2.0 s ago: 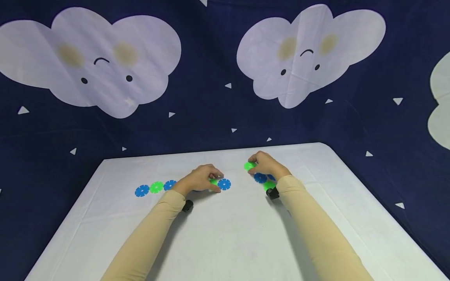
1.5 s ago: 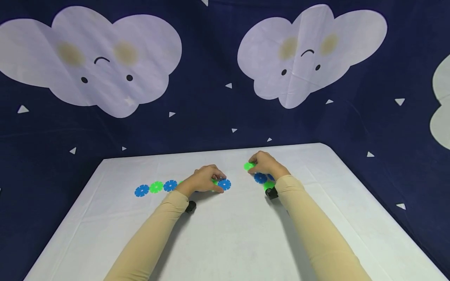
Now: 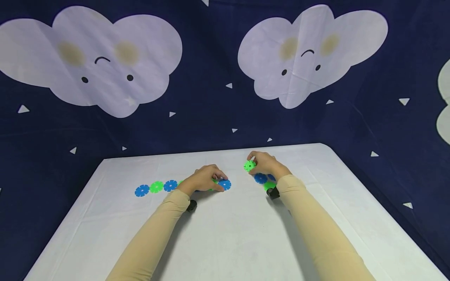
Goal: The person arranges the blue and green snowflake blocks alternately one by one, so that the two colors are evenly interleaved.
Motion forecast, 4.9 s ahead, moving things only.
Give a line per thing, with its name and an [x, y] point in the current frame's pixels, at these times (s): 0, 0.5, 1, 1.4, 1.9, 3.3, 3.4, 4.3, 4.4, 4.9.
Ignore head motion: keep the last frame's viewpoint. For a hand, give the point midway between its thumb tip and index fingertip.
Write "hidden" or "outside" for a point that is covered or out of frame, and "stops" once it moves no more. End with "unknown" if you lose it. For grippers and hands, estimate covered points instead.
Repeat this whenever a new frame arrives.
green snowflake block: [250, 165] [251, 167] [250, 168] [248, 168] [246, 173] [236, 184] stops
right hand: [249, 167] [250, 168] [249, 168] [248, 169] [246, 175] [236, 186] stops

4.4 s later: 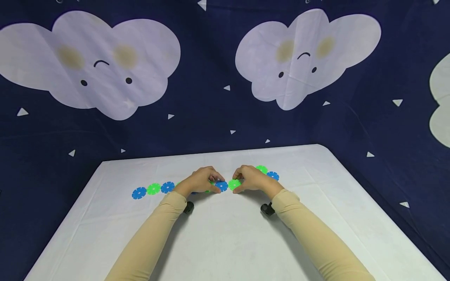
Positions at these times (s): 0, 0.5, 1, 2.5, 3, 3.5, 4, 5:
left hand: [224, 188] [224, 187] [224, 188] [228, 184] [235, 185] stops
right hand: [234, 187] [234, 187] [234, 186] [252, 172] [257, 179] stops

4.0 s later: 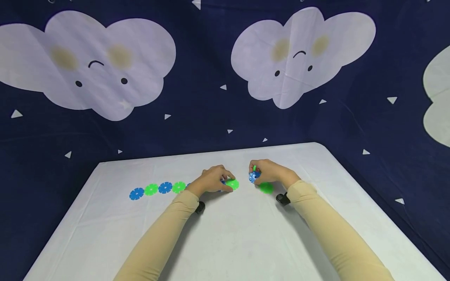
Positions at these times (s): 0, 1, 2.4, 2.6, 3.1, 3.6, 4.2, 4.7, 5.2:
blue snowflake block: [254, 177] [255, 179] [247, 181] stops
right hand: [254, 180] [254, 180] [245, 183] [245, 183] [243, 183] [243, 184] [243, 184] [243, 184] [251, 169]

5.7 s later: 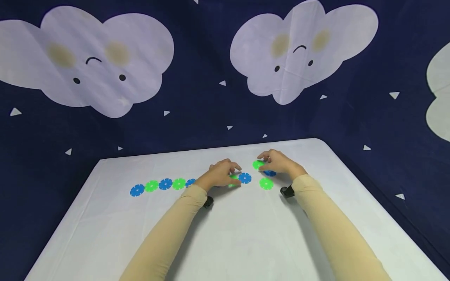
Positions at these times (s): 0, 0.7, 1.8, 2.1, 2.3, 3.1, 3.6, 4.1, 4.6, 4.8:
green snowflake block: [259, 165] [260, 166] [266, 169] [267, 171] [267, 171] [266, 176] [263, 173] [260, 173] stops
right hand: [259, 164] [260, 167] [266, 171] [266, 172] [266, 173] [265, 178] [262, 174] [258, 176] stops

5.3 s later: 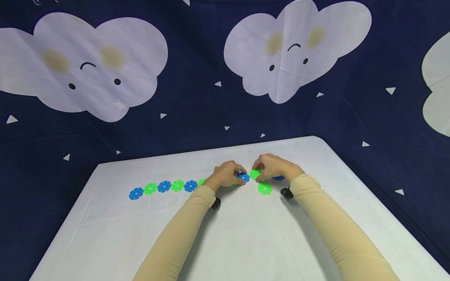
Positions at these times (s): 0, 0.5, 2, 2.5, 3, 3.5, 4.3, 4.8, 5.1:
blue snowflake block: [278, 177] [278, 177] [278, 177] [278, 175] [277, 175] [277, 174] [275, 172] [270, 171] [269, 172]
left hand: [247, 178] [247, 178] [255, 174] stops
right hand: [255, 177] [255, 177] [278, 174] [278, 176] [278, 176] [277, 176] [275, 174] [269, 171] [268, 172]

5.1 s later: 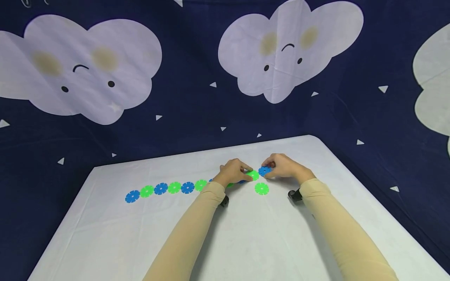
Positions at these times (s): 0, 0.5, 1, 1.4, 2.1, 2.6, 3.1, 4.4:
green snowflake block: [262, 189] [262, 189] [262, 189] [262, 189] [265, 190] [270, 190] [275, 191] [286, 182]
left hand: [254, 175] [254, 175] [254, 175] [254, 175] [254, 175] [258, 173] [264, 172] [267, 173]
right hand: [264, 172] [264, 172] [265, 179] [262, 190] [263, 193] [270, 192] [275, 194] [287, 184]

